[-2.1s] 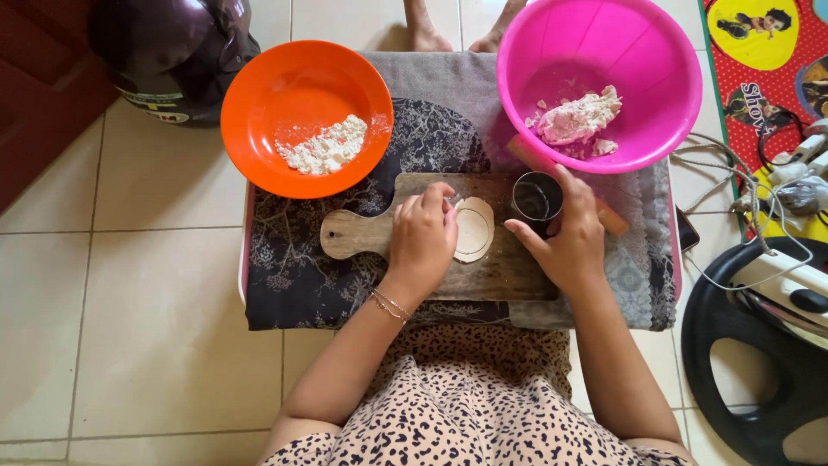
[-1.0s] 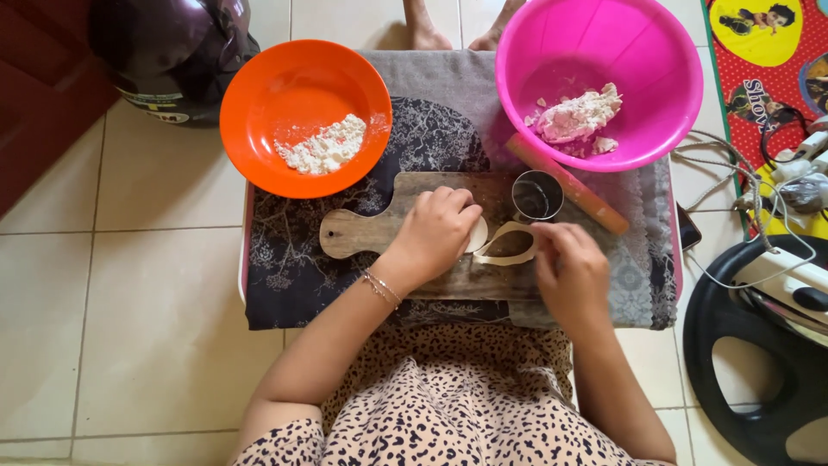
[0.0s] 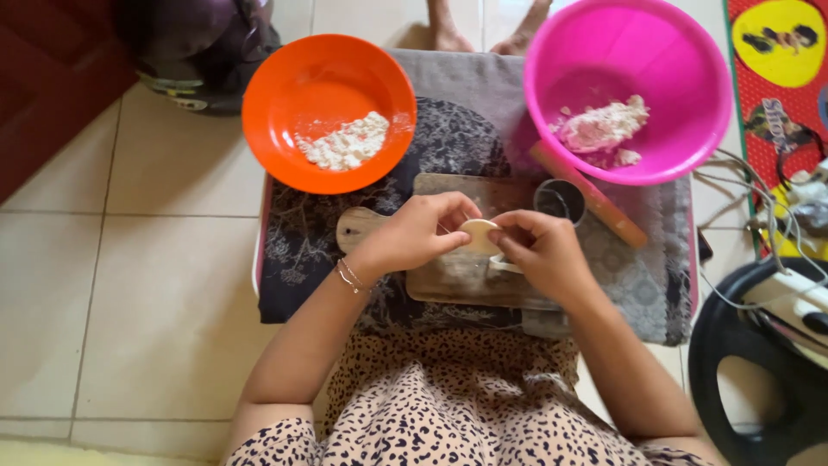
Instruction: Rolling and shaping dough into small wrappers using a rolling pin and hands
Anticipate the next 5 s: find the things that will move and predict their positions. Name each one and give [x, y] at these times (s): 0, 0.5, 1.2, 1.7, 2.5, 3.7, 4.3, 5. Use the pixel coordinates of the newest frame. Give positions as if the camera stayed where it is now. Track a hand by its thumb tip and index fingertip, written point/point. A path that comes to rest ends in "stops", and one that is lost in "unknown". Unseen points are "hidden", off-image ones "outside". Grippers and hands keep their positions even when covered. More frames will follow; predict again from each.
round dough wrapper: [479, 236] [351, 142] [259, 105] [255, 97] [275, 109] stops
ring-shaped dough scrap: [506, 264] [506, 264] [506, 264] [506, 264] [506, 264] [470, 236] [465, 231] [451, 235]
left hand: [466, 242]/[474, 220] [331, 149]/[329, 127] [224, 97]/[210, 84] [224, 82]/[210, 68] [473, 199]/[471, 207] [467, 215]/[464, 216] [464, 215]/[476, 200] [456, 207]/[467, 197]
right hand: [495, 245]/[492, 228] [359, 129]/[359, 119] [276, 94]/[268, 91] [303, 59]/[304, 51] [668, 170]/[663, 102] [638, 123]/[639, 107] [665, 85]/[690, 57] [643, 150]/[642, 108]

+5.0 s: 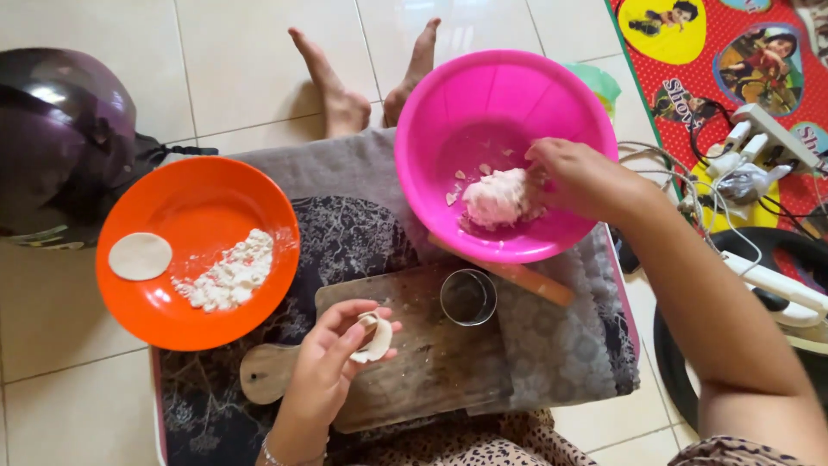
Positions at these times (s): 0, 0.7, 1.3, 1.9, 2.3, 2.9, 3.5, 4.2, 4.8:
ring-shaped dough scrap: [373, 338] [372, 334] [366, 319] [409, 301] hidden hidden hidden hidden hidden
small dough ball: hidden hidden [546, 146] [408, 315] hidden hidden [420, 344] [458, 385] [468, 339]
small metal cup: [467, 298] [467, 298] [467, 298] [467, 298] [467, 298] [467, 298] [467, 298] [467, 298] [356, 228]
left hand: [359, 326]/[372, 304] [359, 312]/[371, 294] [371, 316]/[367, 284] [375, 298]/[409, 276] [327, 298]/[352, 345] [333, 328]/[407, 305] [287, 346]/[324, 334] [433, 336]/[450, 310] [366, 257]/[352, 245]
right hand: [545, 200]/[533, 158] [550, 180]/[540, 172] [565, 141]/[549, 129] [418, 328]/[406, 315] [405, 392]/[392, 360] [366, 377]/[369, 324] [405, 326]/[400, 326] [453, 366]/[450, 365] [461, 309]/[454, 336]

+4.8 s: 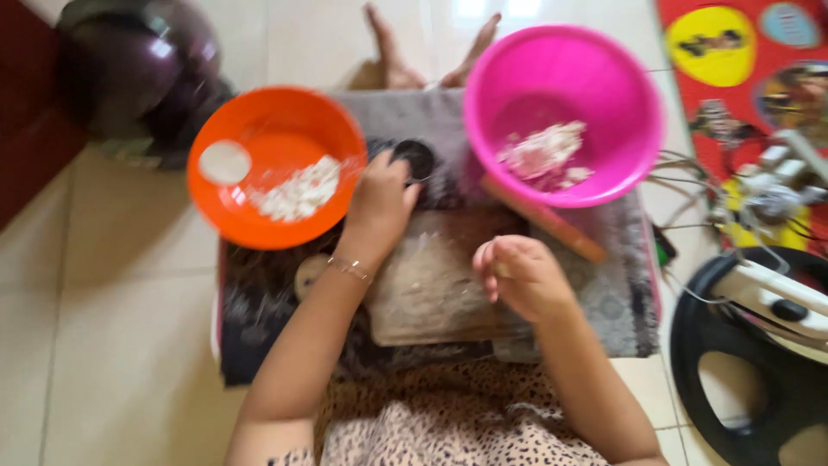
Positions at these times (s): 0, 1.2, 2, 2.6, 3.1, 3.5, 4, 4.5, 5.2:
small dough ball: [502, 268] hidden hidden [473, 258] [465, 253] [468, 262] [471, 257] [471, 257] [501, 251]
left hand: [415, 191]/[405, 178] [370, 253]/[375, 244] [364, 249]/[375, 241] [372, 250]/[379, 245] [391, 260]/[395, 250] [330, 196]/[328, 183] [293, 174]/[303, 171] [440, 252]/[449, 238] [426, 242]/[432, 247]
right hand: [499, 239]/[489, 265] [511, 218]/[503, 280] [473, 249]/[480, 268] [474, 262]/[457, 238] [467, 257]/[457, 239] [471, 262]/[465, 244] [507, 247]/[496, 239] [502, 248]/[498, 239] [489, 256]/[497, 234]

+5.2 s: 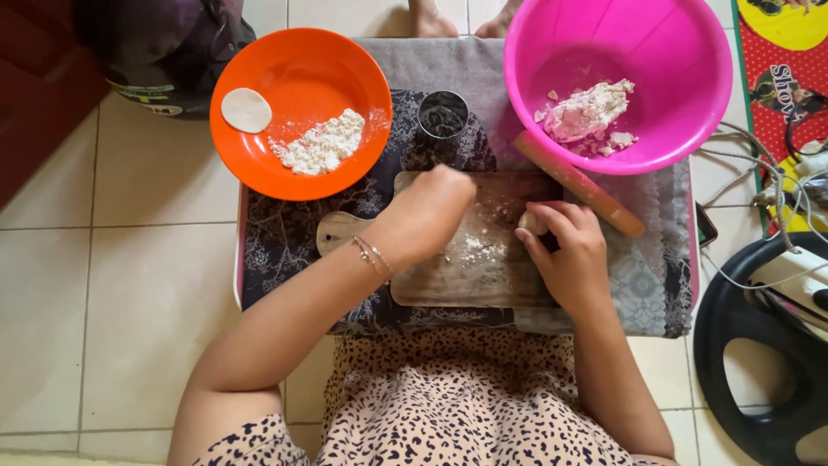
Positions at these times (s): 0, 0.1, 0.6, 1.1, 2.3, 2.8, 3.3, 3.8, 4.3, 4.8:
small dough ball: [532, 223] [533, 222] [541, 221] [540, 219] [538, 216] [546, 208] [509, 226] [475, 244] [497, 235] [520, 226]
left hand: [450, 210]/[457, 216] [494, 204]/[497, 215] [464, 207]/[477, 209] [490, 209]/[507, 211] [474, 340]/[445, 242] [514, 302]/[506, 212] [441, 249]/[443, 212] [430, 248]/[437, 216] [428, 248]/[436, 216] [436, 251]/[438, 216]
right hand: [518, 228]/[529, 205] [519, 229]/[531, 206] [526, 229]/[539, 205] [526, 227]/[540, 202] [529, 232]/[540, 201] [548, 221]/[553, 195] [484, 261]/[461, 231] [477, 256]/[469, 235] [479, 229]/[463, 206] [542, 175]/[512, 231]

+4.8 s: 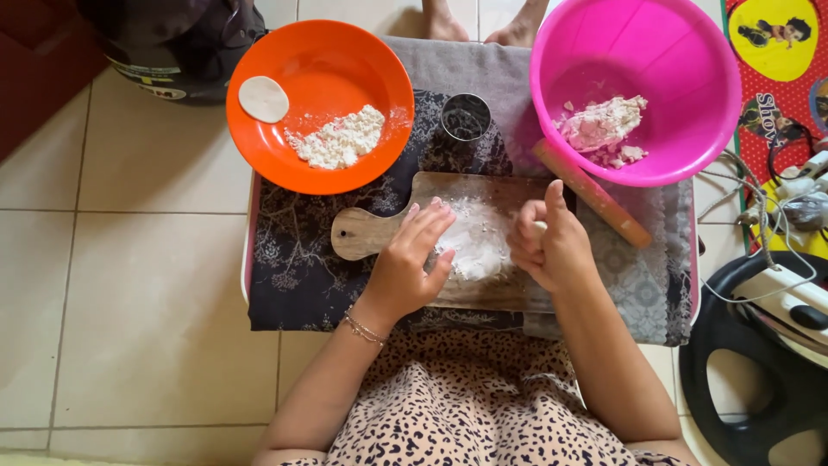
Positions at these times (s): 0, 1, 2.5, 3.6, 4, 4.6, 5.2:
small dough ball: [537, 230] hidden [551, 221] [545, 228] [543, 230] [541, 224] [551, 218]
left hand: [452, 250]/[456, 216] [459, 253]/[456, 215] [463, 205]/[468, 203] [463, 207]/[466, 200] [451, 208]/[465, 199] [454, 209]/[464, 199] [440, 219]/[465, 201]
right hand: [562, 181]/[528, 235] [562, 182]/[547, 239] [561, 174]/[541, 220] [573, 171]/[547, 215] [568, 181]/[532, 213] [574, 185]/[527, 208] [563, 190]/[542, 197]

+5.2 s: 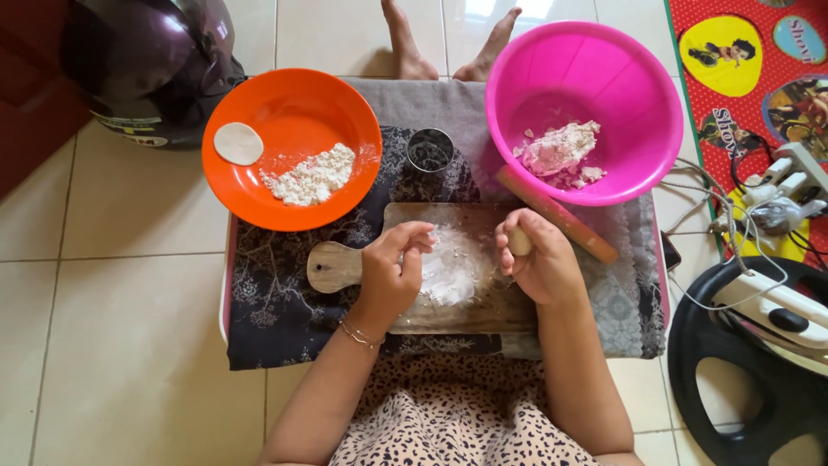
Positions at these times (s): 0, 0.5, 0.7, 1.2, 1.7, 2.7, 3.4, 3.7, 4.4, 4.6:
small dough ball: [519, 241] [519, 240] [518, 240] [524, 244] [529, 247] [524, 262] [522, 246] [511, 244] [487, 241] [489, 246]
left hand: [412, 247]/[434, 230] [415, 247]/[435, 233] [414, 245]/[432, 232] [415, 245]/[433, 232] [417, 242]/[435, 231] [419, 239]/[433, 230] [420, 240]/[432, 230] [420, 238]/[432, 229] [423, 237]/[432, 228] [430, 238]/[432, 228]
right hand: [528, 214]/[510, 222] [544, 206]/[523, 250] [525, 222]/[497, 214] [556, 211]/[540, 255] [546, 210]/[514, 244] [553, 205]/[521, 266] [533, 211]/[517, 241] [546, 207]/[539, 256] [506, 236]/[484, 212] [498, 244]/[488, 219]

